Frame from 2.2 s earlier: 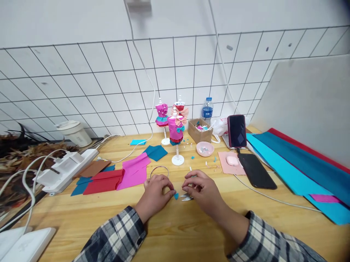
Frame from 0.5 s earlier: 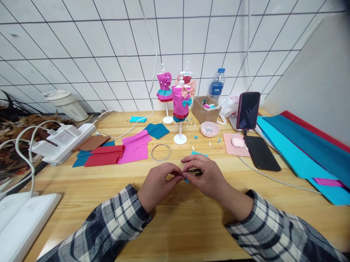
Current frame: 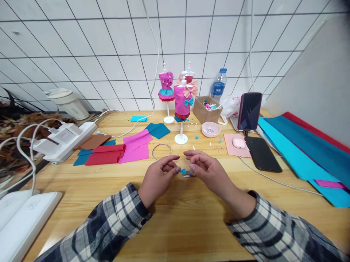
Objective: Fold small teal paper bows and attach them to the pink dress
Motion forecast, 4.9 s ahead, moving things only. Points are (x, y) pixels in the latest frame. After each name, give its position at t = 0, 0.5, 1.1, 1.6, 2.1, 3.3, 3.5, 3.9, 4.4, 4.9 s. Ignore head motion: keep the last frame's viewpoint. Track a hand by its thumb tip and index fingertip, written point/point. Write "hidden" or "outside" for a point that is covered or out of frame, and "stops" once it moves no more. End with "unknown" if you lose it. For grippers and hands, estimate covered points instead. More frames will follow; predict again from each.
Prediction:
small teal paper bow: (183, 172) (182, 165) (184, 167) (183, 166) (180, 175) (179, 169) (181, 174) (182, 176) (182, 170) (182, 166)
left hand: (181, 168)/(180, 158) (181, 164)/(178, 165) (183, 168)/(180, 166) (183, 169)/(174, 165) (181, 173)/(172, 166) (186, 174)/(181, 175) (185, 178)/(180, 180) (185, 180)/(182, 183) (183, 171)/(182, 178) (182, 168)/(183, 174)
right hand: (190, 165)/(191, 168) (183, 169)/(185, 170) (185, 170)/(186, 170) (186, 171)/(182, 173) (193, 171)/(181, 172) (185, 170)/(184, 172) (188, 172)/(186, 173) (184, 174)/(183, 175) (184, 170)/(184, 166) (184, 166)/(184, 165)

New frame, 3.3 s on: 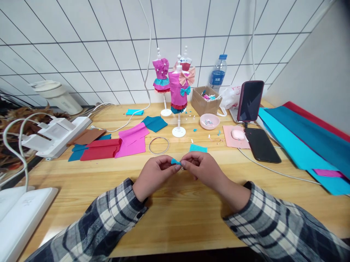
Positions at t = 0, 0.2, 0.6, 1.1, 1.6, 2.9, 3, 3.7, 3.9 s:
small teal paper bow: (176, 162) (178, 167) (178, 169) (178, 163) (179, 158) (176, 133) stops
left hand: (183, 167)/(178, 168) (182, 171)/(177, 172) (182, 172)/(179, 176) (180, 164)/(179, 171) (178, 161)/(180, 166) (177, 135)/(176, 129) (177, 136)/(176, 131) (174, 137)/(174, 136) (174, 135)/(175, 134)
right hand: (181, 163)/(181, 164) (185, 164)/(183, 166) (180, 167)/(180, 167) (180, 163)/(181, 159) (180, 159)/(181, 158) (179, 130)/(181, 130) (179, 130)/(181, 130) (178, 132)/(177, 131) (180, 129)/(179, 130)

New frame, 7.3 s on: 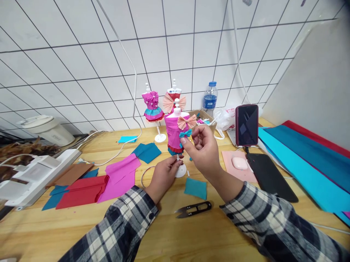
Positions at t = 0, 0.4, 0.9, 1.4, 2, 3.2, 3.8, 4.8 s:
small teal paper bow: (183, 143) (173, 141) stops
mini mannequin in pink dress with bows: (177, 134) (170, 131) (170, 131) (168, 129) (169, 130) (169, 133) stops
thin tape roll: (150, 178) (150, 178) (150, 178) (150, 178) (150, 178) (150, 178) (152, 184) (154, 182)
small teal paper square: (195, 188) (195, 188) (195, 188) (195, 188) (195, 188) (195, 188) (190, 186) (193, 181)
left hand: (180, 161)/(183, 159) (177, 158)/(178, 155) (162, 159)/(161, 152) (169, 139)/(164, 121) (176, 144)/(168, 124) (155, 162)/(147, 140) (148, 192)/(151, 191) (153, 195)/(158, 190)
right hand: (183, 139)/(193, 137) (199, 155)/(200, 152) (192, 170)/(190, 166) (176, 140)/(173, 138) (174, 141)/(173, 142) (199, 162)/(190, 159) (193, 208)/(192, 206) (199, 186)/(198, 186)

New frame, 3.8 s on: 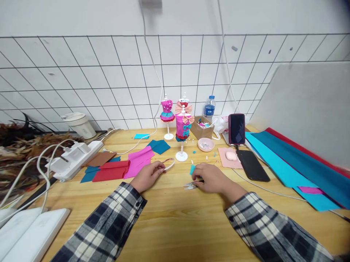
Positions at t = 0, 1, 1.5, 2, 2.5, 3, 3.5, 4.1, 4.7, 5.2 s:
black thread snips: (191, 186) (191, 186) (191, 186) (195, 181) (199, 175) (189, 172) (191, 170) (192, 170) (193, 168) (197, 165)
thin tape roll: (167, 164) (167, 165) (167, 163) (172, 171) stops
small teal paper square: (193, 170) (196, 166) (179, 181) (181, 180) stops
magenta paper sheet: (139, 162) (139, 162) (139, 162) (139, 162) (139, 162) (139, 162) (145, 159) (132, 156) (139, 158) (139, 158)
left hand: (164, 169)/(165, 170) (167, 172)/(170, 171) (167, 170)/(170, 168) (172, 180)/(179, 180) (171, 180)/(178, 179) (170, 179)/(179, 172) (145, 164)/(145, 160) (160, 154)/(160, 148) (161, 151)/(161, 150) (172, 177)/(173, 179)
right hand: (196, 182)/(195, 181) (200, 168)/(199, 168) (181, 185)/(179, 184) (184, 189)/(181, 183) (203, 175)/(205, 175) (192, 170)/(191, 171) (193, 168)/(194, 171) (193, 169)/(194, 171) (194, 167)/(194, 168) (198, 164)/(197, 160)

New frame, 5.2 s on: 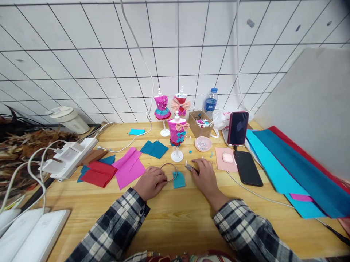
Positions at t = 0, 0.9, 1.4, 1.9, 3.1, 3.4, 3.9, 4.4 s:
black thread snips: (191, 169) (191, 168) (190, 168) (181, 169) (186, 169) stops
thin tape roll: (168, 172) (172, 172) (160, 166) (166, 169) (172, 179) (171, 180) stops
left hand: (166, 182)/(168, 182) (168, 182)/(168, 183) (157, 175)/(157, 172) (164, 177)/(163, 174) (174, 191)/(179, 184) stops
right hand: (193, 168)/(192, 164) (186, 176)/(178, 164) (190, 173)/(189, 167) (187, 170)/(185, 168) (178, 187)/(176, 180) (176, 187)/(175, 181) (177, 186)/(175, 185) (177, 186)/(174, 185)

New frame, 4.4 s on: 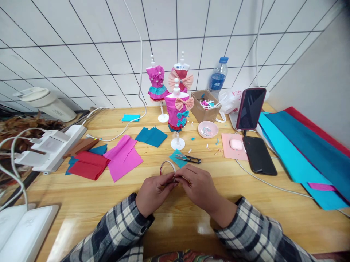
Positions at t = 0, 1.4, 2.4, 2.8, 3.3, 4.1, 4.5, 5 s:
thin tape roll: (168, 172) (167, 169) (169, 171) (156, 159) stops
short white tape strip: hidden (169, 179) (170, 181) (175, 180) (177, 177) (174, 179) (176, 180) (172, 179)
left hand: (175, 183)/(181, 174) (163, 175)/(166, 181) (163, 174)/(166, 179) (160, 167)/(163, 158) (175, 180)/(174, 189) (171, 181)/(177, 182) (171, 185)/(176, 185) (170, 179)/(173, 181)
right hand: (178, 178)/(175, 177) (181, 183)/(175, 189) (183, 190)/(184, 201) (179, 173)/(186, 170) (181, 172)/(187, 168) (177, 180)/(173, 178) (178, 179)/(175, 181) (174, 180)/(170, 178)

